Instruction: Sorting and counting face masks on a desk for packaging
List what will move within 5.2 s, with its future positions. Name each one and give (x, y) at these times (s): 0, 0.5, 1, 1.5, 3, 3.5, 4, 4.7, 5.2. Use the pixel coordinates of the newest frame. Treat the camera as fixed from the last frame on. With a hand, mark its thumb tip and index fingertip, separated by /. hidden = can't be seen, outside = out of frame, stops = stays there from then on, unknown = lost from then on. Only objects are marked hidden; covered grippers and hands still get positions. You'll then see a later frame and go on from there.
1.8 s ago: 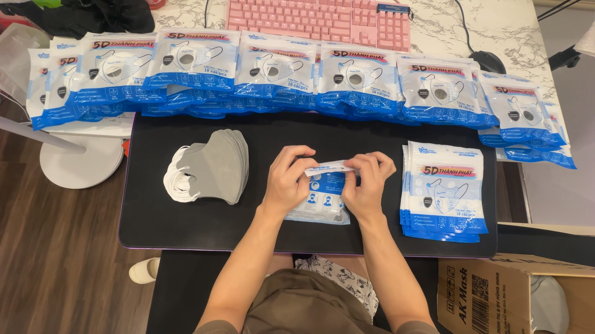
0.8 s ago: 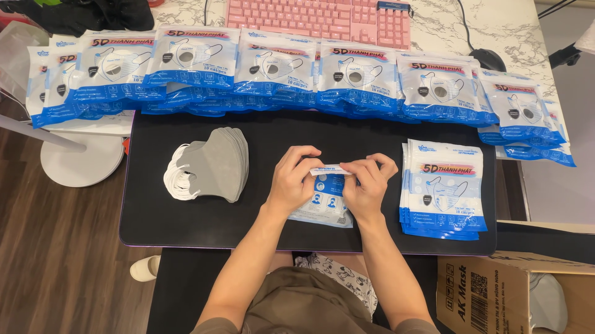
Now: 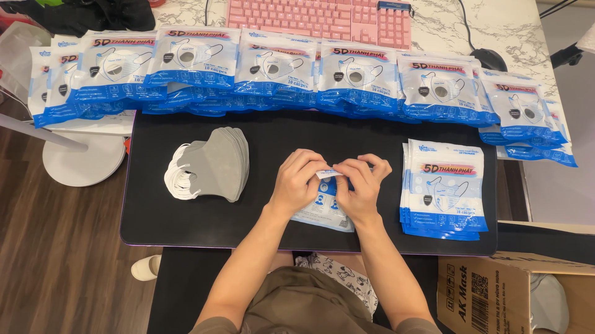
blue and white mask package: (324, 199) (325, 200) (325, 198) (325, 193) (502, 87) (509, 90) stops
left hand: (316, 165)/(328, 170) (329, 173)/(332, 172) (316, 166)/(329, 169) (306, 158)/(311, 157) unknown
right hand: (339, 167)/(333, 166) (339, 168)/(333, 171) (341, 161)/(340, 164) (362, 154)/(361, 158) (510, 126)/(510, 93) (527, 127)/(553, 78) (379, 171)/(372, 135) (352, 162)/(337, 147) (341, 151)/(320, 145)

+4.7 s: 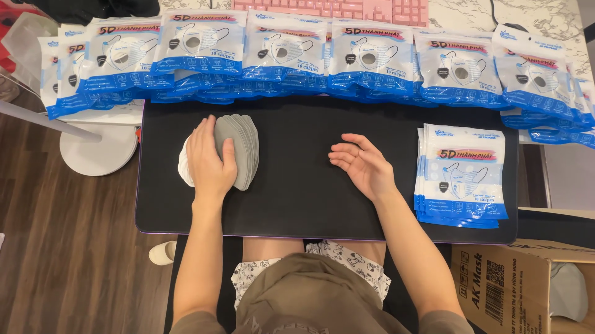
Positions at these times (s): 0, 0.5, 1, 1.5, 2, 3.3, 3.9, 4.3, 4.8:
gray face mask bunch: (223, 156) (222, 156) (279, 173) (329, 161) (328, 160) (334, 154) stops
left hand: (229, 139)/(213, 119) (219, 137)/(210, 127) (276, 155)/(280, 149) (329, 146)/(326, 132) (273, 256)/(260, 244) (204, 231)/(205, 243) (202, 165)/(201, 161) (222, 149)/(202, 130) (216, 143)/(205, 136)
right hand: (360, 153)/(344, 137) (348, 142)/(326, 135) (362, 137)/(327, 133) (333, 156)/(323, 142) (336, 155)/(325, 134) (345, 148)/(335, 128) (342, 146)/(331, 128) stops

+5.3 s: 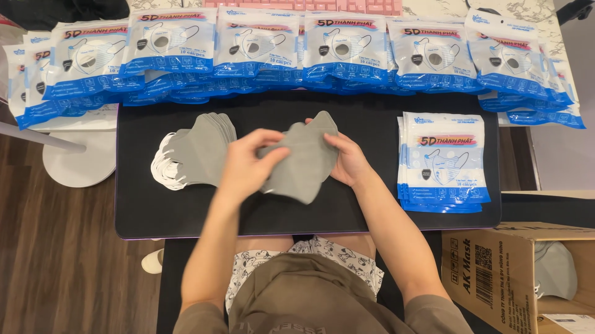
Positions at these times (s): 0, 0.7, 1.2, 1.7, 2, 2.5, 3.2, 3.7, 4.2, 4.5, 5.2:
gray face mask: (293, 165) (311, 151) hidden hidden hidden hidden hidden hidden hidden hidden hidden
gray face mask: (200, 153) (200, 153) (200, 153) (200, 153) (200, 153) (200, 153) (200, 153) (202, 153) (202, 153) (202, 152) (244, 160)
left hand: (289, 153)/(282, 138) (304, 134)/(305, 126) (302, 134)/(305, 128) (303, 135)/(305, 129) (303, 135)/(305, 129) (269, 132)/(281, 121) (219, 139)/(224, 142) (196, 137)/(192, 123) (193, 138)/(189, 123) (193, 139)/(186, 127) (231, 148)/(224, 143)
right hand: (324, 132)/(309, 125) (317, 146)/(307, 137) (317, 147)/(308, 140) (316, 147)/(307, 141) (317, 146)/(308, 141) (315, 139)/(306, 134) (314, 137)/(307, 133) (314, 138)/(306, 134) (314, 138)/(305, 135) (315, 138)/(307, 133) (315, 138)/(308, 130)

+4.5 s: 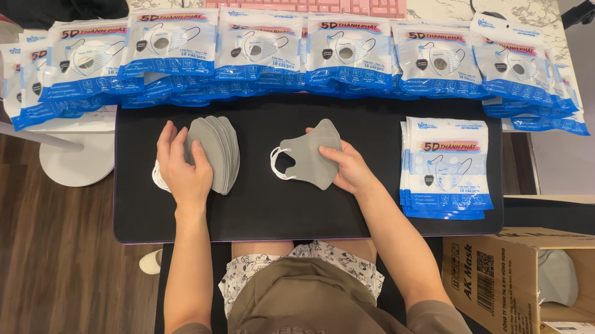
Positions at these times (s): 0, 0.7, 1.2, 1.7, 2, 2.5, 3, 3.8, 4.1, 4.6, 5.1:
gray face mask: (203, 157) (246, 166) (316, 158) hidden hidden hidden hidden hidden hidden hidden hidden
left hand: (193, 143)/(187, 131) (232, 154)/(226, 149) (312, 138)/(312, 130) (313, 136)/(312, 129) (311, 140)/(309, 130) (206, 133)/(200, 121) (199, 134)/(192, 125) (195, 135)/(192, 125) (195, 136)/(187, 123) (194, 135)/(186, 131) (196, 149)/(199, 145)
right hand: (318, 144)/(310, 139) (319, 144)/(311, 135) (331, 137)/(317, 136) (320, 150)/(313, 140) stops

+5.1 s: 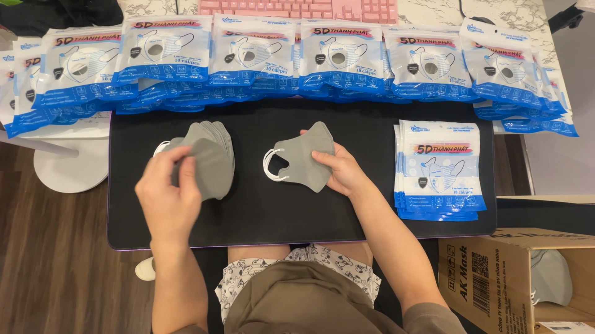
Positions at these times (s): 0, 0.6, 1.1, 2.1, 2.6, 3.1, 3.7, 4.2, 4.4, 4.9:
gray face mask: (202, 169) (309, 163) hidden hidden hidden hidden hidden hidden hidden hidden
gray face mask: hidden (196, 164) (196, 164) (196, 164) (196, 164) (196, 163) (195, 164) (303, 167) (308, 164) hidden
left hand: (190, 155)/(193, 151) (307, 141)/(306, 135) (307, 140)/(306, 133) (179, 143)/(190, 132) (194, 135)/(191, 128) (187, 139)/(185, 137) (173, 142)/(176, 145) (297, 144)/(298, 143) (303, 138)/(302, 138) (309, 137)/(303, 137)
right hand: (311, 153)/(303, 138) (322, 144)/(312, 141) (314, 154)/(308, 145) (310, 150)/(303, 140) (311, 152)/(302, 137) (312, 154)/(302, 136) (312, 152)/(302, 133) (312, 151)/(305, 141) (323, 139)/(308, 135) (314, 156)/(308, 143)

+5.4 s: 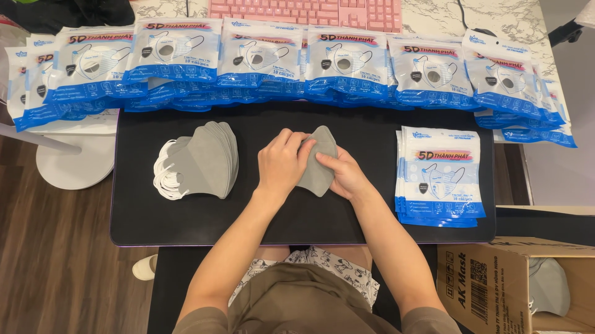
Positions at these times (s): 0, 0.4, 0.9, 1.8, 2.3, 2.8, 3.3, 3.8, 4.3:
gray face mask: (201, 162) (201, 162) (202, 162) (203, 162) (203, 162) (200, 165) (294, 171) (312, 163) hidden
gray face mask: hidden hidden hidden hidden hidden hidden (222, 181) (234, 190) (234, 190)
left hand: (312, 140)/(305, 139) (286, 140)/(279, 131) (198, 135)/(199, 126) (201, 139)/(192, 131) (194, 142)/(192, 137) (181, 147)/(178, 149) (297, 154)/(295, 144) (310, 138)/(308, 136) (313, 139)/(310, 136)

